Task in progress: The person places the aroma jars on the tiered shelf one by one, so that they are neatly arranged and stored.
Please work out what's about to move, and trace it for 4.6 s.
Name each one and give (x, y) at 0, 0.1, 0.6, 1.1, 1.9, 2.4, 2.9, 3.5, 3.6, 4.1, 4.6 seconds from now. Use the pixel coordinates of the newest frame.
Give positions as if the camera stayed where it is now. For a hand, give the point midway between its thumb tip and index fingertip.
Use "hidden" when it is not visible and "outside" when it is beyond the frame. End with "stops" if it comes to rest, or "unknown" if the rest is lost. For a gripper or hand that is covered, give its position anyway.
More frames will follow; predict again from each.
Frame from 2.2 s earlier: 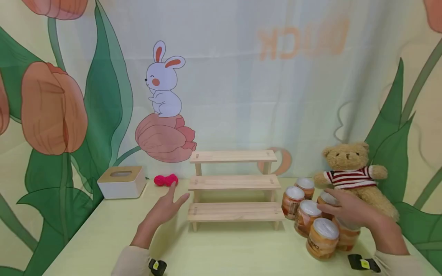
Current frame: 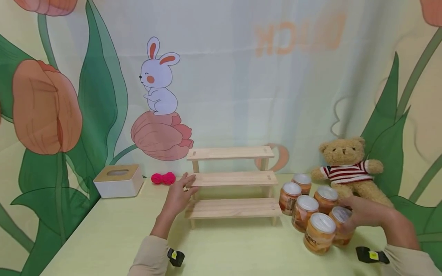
orange aroma jar with white lid: (342, 226) (341, 226) (347, 228) (362, 214) (349, 200) (324, 191) (295, 193) (263, 182) (258, 178) (230, 162) (220, 147)
right hand: (328, 213) (327, 212) (334, 211) (350, 197) (340, 184) (318, 175) (291, 179) (258, 168) (255, 164) (233, 149) (221, 137)

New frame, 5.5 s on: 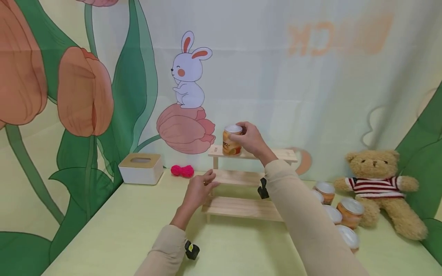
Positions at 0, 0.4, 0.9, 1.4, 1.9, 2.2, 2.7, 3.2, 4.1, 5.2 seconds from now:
orange aroma jar with white lid: (349, 212) (349, 212) (349, 212) (349, 212) (349, 212) (349, 212) (351, 213) (351, 214) (351, 213) (374, 194)
right hand: (232, 131) (232, 129) (244, 131) (271, 153) (319, 170) (334, 186) (338, 195) (337, 197) (337, 203) (365, 181)

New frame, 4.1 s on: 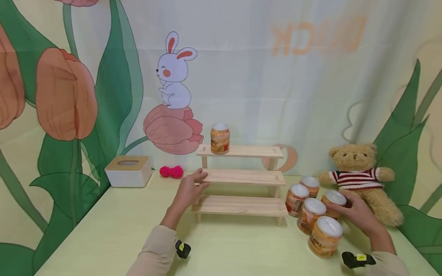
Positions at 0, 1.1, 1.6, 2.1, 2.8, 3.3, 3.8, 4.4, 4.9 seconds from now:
orange aroma jar with white lid: (333, 204) (352, 185) (324, 181) (294, 184) (275, 187) (268, 173) (262, 154) (259, 145) (256, 139)
right hand: (321, 196) (345, 173) (319, 169) (290, 171) (271, 173) (264, 160) (257, 143) (255, 135) (255, 131)

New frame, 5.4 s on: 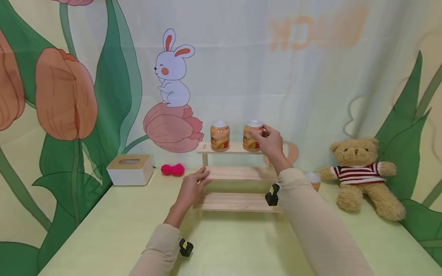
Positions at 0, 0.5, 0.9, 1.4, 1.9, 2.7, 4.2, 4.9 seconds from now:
orange aroma jar with white lid: (327, 230) (327, 230) (327, 230) (327, 230) (327, 230) (327, 230) (329, 233) (318, 208)
right hand: (253, 127) (260, 131) (262, 140) (279, 148) (305, 164) (317, 195) (322, 215) (315, 191)

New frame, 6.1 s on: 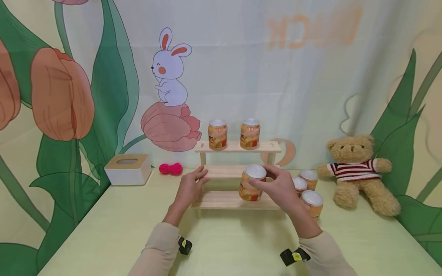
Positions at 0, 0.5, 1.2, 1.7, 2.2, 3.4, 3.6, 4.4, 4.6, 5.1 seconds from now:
orange aroma jar with white lid: (252, 183) (238, 171) (229, 165) (224, 161) stops
right hand: (249, 171) (236, 160) (227, 156) (224, 152) (222, 150) (274, 158) (284, 162) (300, 192) (301, 193) (304, 193)

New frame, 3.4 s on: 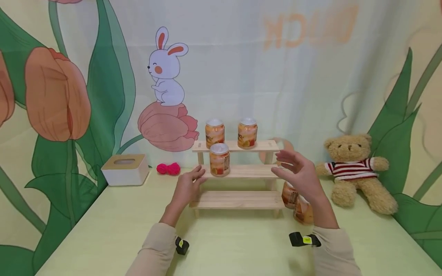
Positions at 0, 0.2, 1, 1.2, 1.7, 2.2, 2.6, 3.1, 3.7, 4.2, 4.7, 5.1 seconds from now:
orange aroma jar with white lid: (304, 209) (304, 209) (306, 207) (306, 206) (309, 207) (305, 202) (292, 199) (274, 203) (257, 177) (255, 169) (250, 163) (249, 162)
right hand: (271, 158) (281, 161) (298, 191) (298, 192) (302, 193) (297, 187) (283, 187) (267, 190) (252, 165) (249, 157) (245, 154) (245, 152)

